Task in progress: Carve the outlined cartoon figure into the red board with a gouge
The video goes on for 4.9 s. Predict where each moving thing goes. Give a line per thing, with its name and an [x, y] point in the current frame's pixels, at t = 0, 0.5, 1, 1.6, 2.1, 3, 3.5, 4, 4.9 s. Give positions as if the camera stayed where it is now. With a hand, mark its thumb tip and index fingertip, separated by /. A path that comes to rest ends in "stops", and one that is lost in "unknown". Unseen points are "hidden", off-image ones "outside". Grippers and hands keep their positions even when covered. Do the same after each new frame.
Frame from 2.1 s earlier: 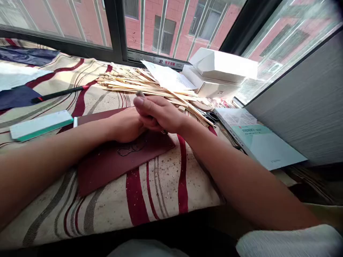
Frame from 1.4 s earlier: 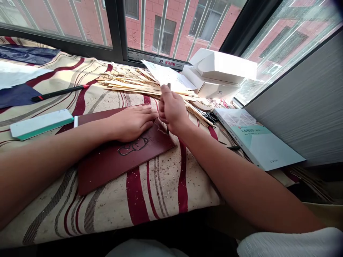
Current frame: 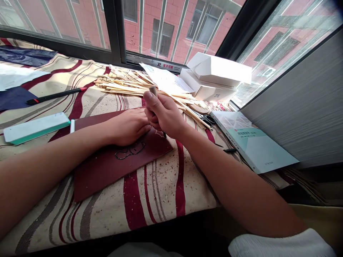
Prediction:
wooden-handled carving gouge: [159, 112] [155, 110] [162, 112] [166, 112] [167, 110] [163, 111] [163, 111] [163, 113] [166, 112]
left hand: [150, 128]/[152, 132] [152, 124]/[154, 126] [153, 124]/[156, 125] [152, 124]/[155, 126] [153, 126]/[151, 131] [78, 193]/[132, 138] [88, 186]/[127, 140] [93, 187]/[129, 140] [93, 192]/[127, 140]
right hand: [138, 84]/[156, 111] [139, 86]/[154, 107] [147, 86]/[157, 105] [159, 79]/[165, 107] [156, 74]/[165, 105] [147, 82]/[160, 108] [147, 80]/[157, 107] [146, 88]/[156, 106] [157, 84]/[165, 107]

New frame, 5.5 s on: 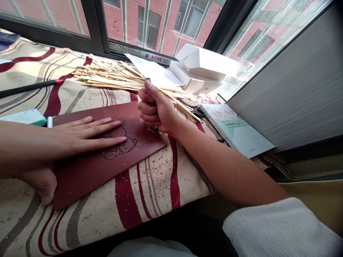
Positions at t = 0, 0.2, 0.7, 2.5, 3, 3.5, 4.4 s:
wooden-handled carving gouge: [153, 106] [149, 106] [151, 107] [144, 109] [146, 111] [156, 106] [160, 109]
right hand: [143, 73]/[152, 101] [135, 78]/[147, 103] [141, 79]/[150, 103] [115, 88]/[141, 111] [121, 87]/[142, 105] [142, 83]/[153, 104] [151, 82]/[158, 101]

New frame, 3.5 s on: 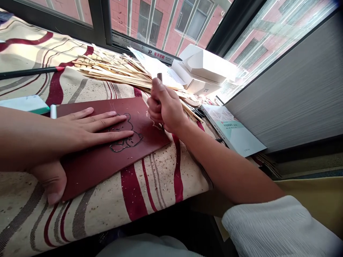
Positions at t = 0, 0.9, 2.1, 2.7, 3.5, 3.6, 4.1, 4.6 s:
wooden-handled carving gouge: [162, 101] [165, 105] [163, 98] [162, 97] [169, 94] [166, 96] [159, 96] [164, 102]
left hand: [71, 188]/[126, 130] [85, 185]/[124, 131] [148, 146]/[152, 117] [154, 142]/[154, 118] [153, 143]/[151, 115] [154, 143]/[151, 116] [155, 143]/[153, 120] [156, 142]/[147, 111]
right hand: [150, 77]/[160, 99] [158, 77]/[163, 97] [151, 73]/[163, 93] [148, 68]/[159, 96] [159, 56]/[169, 91] [154, 58]/[166, 91] [138, 72]/[155, 96] [156, 75]/[163, 93]

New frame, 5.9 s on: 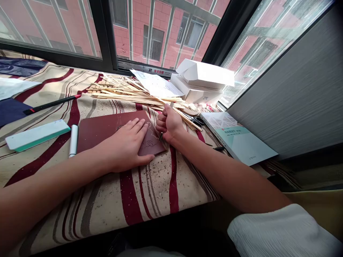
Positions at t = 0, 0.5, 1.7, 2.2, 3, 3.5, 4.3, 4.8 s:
wooden-handled carving gouge: [163, 123] [170, 114] hidden [146, 106] [159, 103] [142, 95] [137, 99] [136, 98]
red board with cartoon outline: [121, 141] [115, 139] [121, 142] [123, 142] stops
left hand: [152, 156]/[146, 125] [135, 169]/[144, 133] [103, 188]/[133, 154] [161, 173]/[166, 163] [163, 178]/[170, 170] [140, 126]/[140, 118] [140, 128]/[141, 117] [138, 123]/[140, 116]

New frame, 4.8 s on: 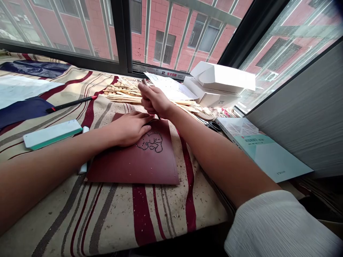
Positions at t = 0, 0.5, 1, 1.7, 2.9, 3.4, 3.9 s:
wooden-handled carving gouge: [152, 100] [159, 100] [165, 101] [159, 101] [145, 102] [162, 101] [165, 101]

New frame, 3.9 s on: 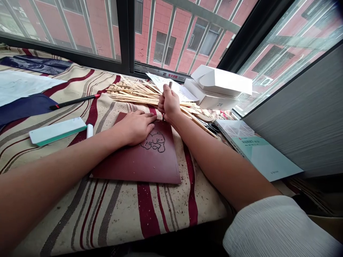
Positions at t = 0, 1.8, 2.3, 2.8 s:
right hand: [166, 80]/[166, 95] [142, 85]/[149, 95] [166, 85]/[168, 96] unknown

